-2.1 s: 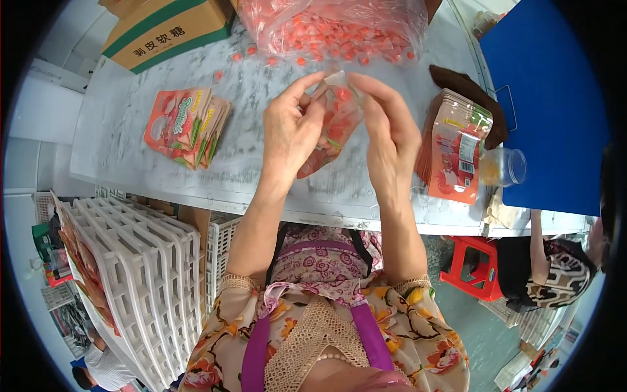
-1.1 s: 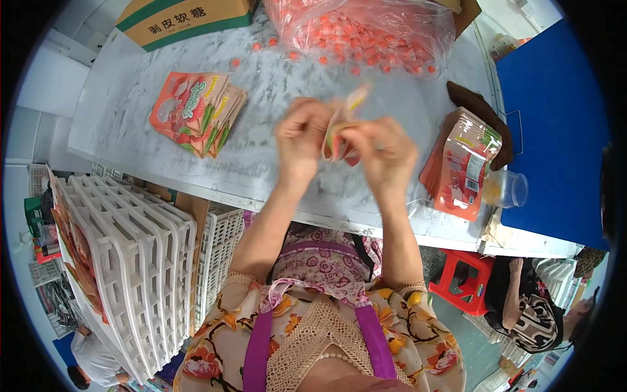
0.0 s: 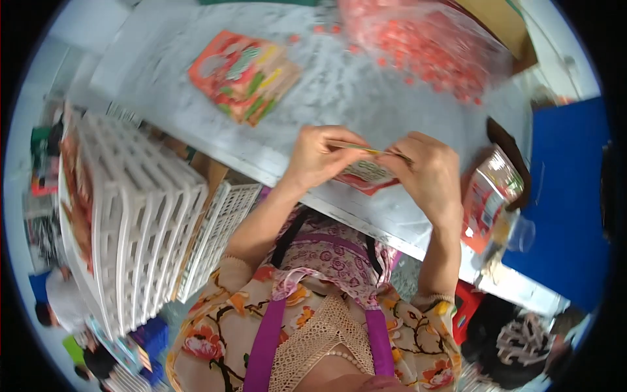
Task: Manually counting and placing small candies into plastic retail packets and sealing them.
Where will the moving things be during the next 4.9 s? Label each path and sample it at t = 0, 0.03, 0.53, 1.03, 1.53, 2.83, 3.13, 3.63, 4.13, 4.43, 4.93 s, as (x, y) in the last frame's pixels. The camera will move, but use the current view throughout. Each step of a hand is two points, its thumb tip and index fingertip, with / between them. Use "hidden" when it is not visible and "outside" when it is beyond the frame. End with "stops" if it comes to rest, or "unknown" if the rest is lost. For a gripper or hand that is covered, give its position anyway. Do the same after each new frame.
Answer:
red candy pouch: (366, 171) (366, 170) (342, 178) (152, 259) (82, 280) hidden hidden hidden hidden hidden hidden
left hand: (360, 150)/(361, 143) (361, 151)/(362, 144) (329, 160)/(327, 150) (133, 264)/(126, 257) (68, 281)/(62, 274) (230, 82)/(232, 78) (306, 119)/(314, 99) (361, 136)/(367, 103) (401, 173)/(418, 165) (400, 177)/(411, 170) (393, 177)/(413, 163)
right hand: (382, 159)/(393, 152) (384, 159)/(396, 154) (363, 173)/(380, 162) (188, 257)/(184, 221) (289, 201)/(277, 173) (434, 125)/(428, 117) (417, 149)/(425, 132) (404, 168)/(409, 152) (410, 199)/(421, 185) (431, 200)/(435, 195) (434, 209)/(438, 202)

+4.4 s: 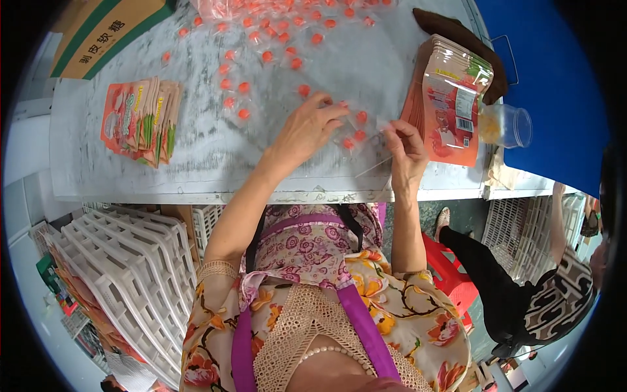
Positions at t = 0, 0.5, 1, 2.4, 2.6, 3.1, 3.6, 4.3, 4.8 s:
bunch of wrapped red candies: (357, 129) (358, 132) (358, 131) (336, 142) stops
bunch of wrapped red candies: hidden hidden (234, 87) (253, 104) (254, 106) (281, 151) stops
bunch of wrapped red candies: hidden hidden hidden hidden hidden (277, 51) (287, 60) (286, 68) (299, 110)
left hand: (338, 125)/(348, 111) (328, 131)/(343, 105) (327, 144)/(358, 119) (233, 116)/(229, 74) (237, 128)/(239, 82) (255, 124)/(252, 87) (268, 87)/(262, 52) (280, 95)/(272, 53) (259, 125)/(249, 87)
right hand: (387, 134)/(391, 126) (396, 141)/(398, 131) (397, 143)/(395, 130) (303, 80)/(288, 66) (278, 90)/(260, 78) (329, 88)/(313, 71) (319, 54)/(299, 39) (304, 52)/(284, 41) (321, 101)/(300, 95)

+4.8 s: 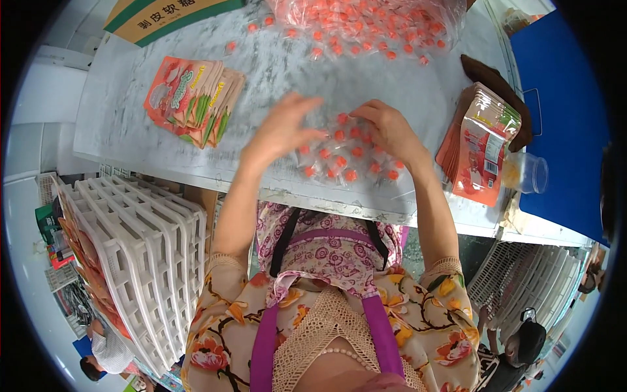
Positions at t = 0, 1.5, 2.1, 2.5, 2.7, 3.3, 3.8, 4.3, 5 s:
red candy pouch: (176, 93) (185, 89) (256, 106) (198, 102) (225, 106) (241, 102) (246, 106) (284, 97) (294, 93)
bunch of wrapped red candies: (327, 165) hidden hidden (315, 157) (326, 149) (325, 159) (321, 159) (352, 92) (338, 98)
bunch of wrapped red candies: (353, 128) (351, 135) (351, 135) (349, 140) (345, 136) (333, 151) (327, 155) (357, 87) (343, 96)
left hand: (313, 134)/(311, 97) (199, 97)/(198, 99) (238, 130)/(241, 120) (186, 114)/(189, 105) (207, 115)/(205, 105) (235, 120)/(232, 108) (240, 119)/(240, 106) (302, 112)/(316, 92) (315, 95)/(319, 83)
right hand: (372, 125)/(355, 115) (281, 139)/(265, 129) (277, 156)/(265, 146) (300, 184)/(310, 137) (297, 165)/(312, 125) (299, 180)/(300, 149) (313, 167)/(309, 150) (370, 69)/(361, 71) (348, 84)/(356, 70)

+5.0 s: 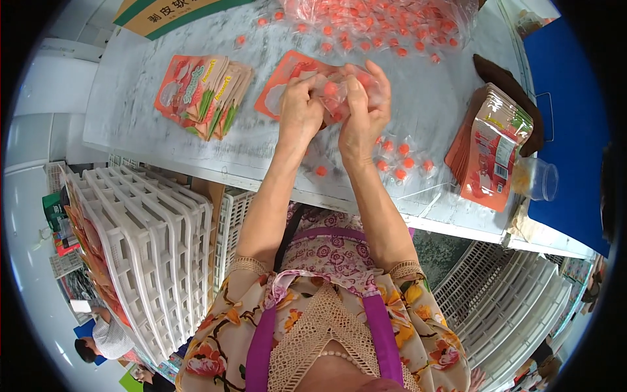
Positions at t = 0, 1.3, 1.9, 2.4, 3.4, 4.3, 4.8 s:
red candy pouch: (299, 86) (287, 89) (332, 105) (372, 109) (380, 117) (382, 113) (370, 130)
bunch of wrapped red candies: (399, 159) (399, 159) (394, 155) (409, 100) (390, 113) hidden hidden
left hand: (321, 89)/(325, 77) (271, 66)/(283, 52) (317, 93)/(330, 74) (361, 97)/(373, 79) (375, 99)/(387, 87) (366, 89)/(387, 70) (361, 101)/(371, 67)
right hand: (354, 78)/(363, 64) (317, 181)/(315, 161) (377, 148)/(382, 138) (434, 74)/(433, 71) (410, 93)/(408, 65) (424, 161)/(428, 151) (389, 130)/(388, 112)

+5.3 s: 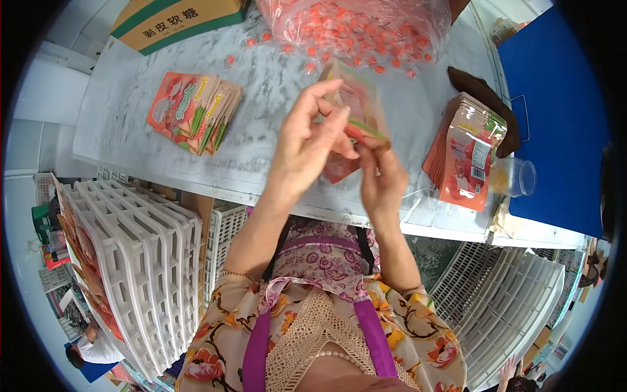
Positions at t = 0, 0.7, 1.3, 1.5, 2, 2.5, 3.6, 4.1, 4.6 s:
red candy pouch: (351, 120) (326, 122) (305, 140) (293, 147) (303, 164) (247, 192) (139, 350) (73, 266) hidden
left hand: (333, 108)/(323, 82) (305, 122)/(306, 123) (296, 147)/(296, 129) (282, 132)/(283, 125) (298, 145)/(293, 136) (231, 189)/(225, 191) (124, 350)/(113, 343) (54, 256)/(52, 259) (59, 161)/(56, 134)
right hand: (355, 154)/(370, 126) (358, 130)/(362, 134) (348, 124)/(353, 127) (336, 128)/(343, 125) (311, 138)/(326, 127) (253, 164)/(247, 148) (186, 295)/(154, 276) (302, 195)/(295, 179) (401, 52)/(407, 38)

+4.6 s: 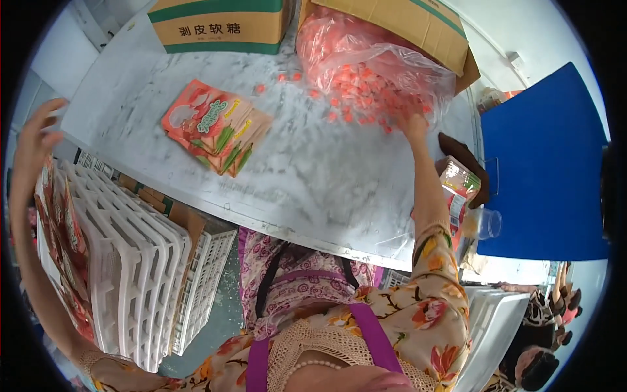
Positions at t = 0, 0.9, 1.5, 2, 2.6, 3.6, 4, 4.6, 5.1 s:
bunch of wrapped red candies: hidden (362, 191) (356, 215) (356, 218) (350, 225) stops
bunch of wrapped red candies: hidden hidden hidden hidden (353, 164) (336, 166) (330, 204) (335, 207) (335, 207)
bunch of wrapped red candies: hidden hidden hidden hidden hidden hidden (308, 118) (296, 135) (295, 142)
left hand: (53, 139)/(58, 104) (325, 158)/(334, 141) (349, 230)/(359, 201) (342, 226)/(350, 196) (332, 165)/(338, 146) (313, 166)/(317, 145) (321, 213)/(323, 188) (275, 122)/(285, 111) (276, 133)/(290, 123)
right hand: (395, 111)/(402, 99) (396, 183)/(393, 173) (376, 212)/(372, 198) (389, 208)/(383, 197) (384, 178)/(379, 163) (357, 154)/(345, 139) (342, 196)/(331, 183) (321, 143)/(309, 129) (318, 138)/(303, 126)

